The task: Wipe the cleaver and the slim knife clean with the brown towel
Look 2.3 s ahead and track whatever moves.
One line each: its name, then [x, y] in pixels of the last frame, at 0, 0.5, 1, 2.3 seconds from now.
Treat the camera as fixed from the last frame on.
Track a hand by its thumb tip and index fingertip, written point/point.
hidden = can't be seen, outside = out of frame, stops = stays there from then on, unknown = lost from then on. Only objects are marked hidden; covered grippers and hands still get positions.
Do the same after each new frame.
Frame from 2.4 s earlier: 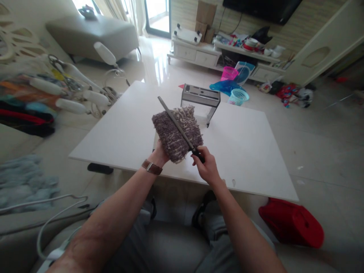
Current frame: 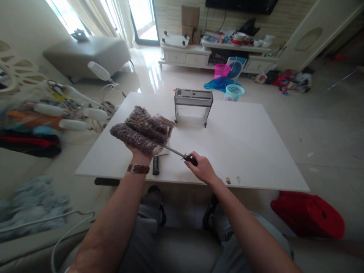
slim knife with black handle: [171, 149] [167, 143] [170, 150] [171, 149]

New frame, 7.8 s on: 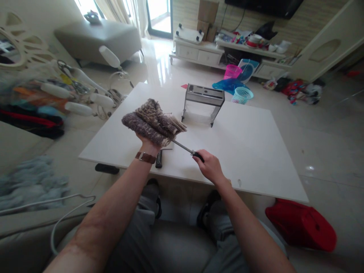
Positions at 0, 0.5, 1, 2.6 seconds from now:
brown towel: hidden [184, 135] [162, 125] hidden

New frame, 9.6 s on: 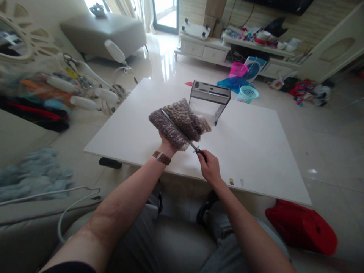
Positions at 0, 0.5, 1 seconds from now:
brown towel: [179, 124] [187, 133] [187, 133]
left hand: [164, 120]/[178, 112] [172, 126]/[185, 119] [173, 125]/[187, 119]
right hand: [198, 154]/[196, 155] [196, 154]/[196, 161] [196, 155]/[198, 163]

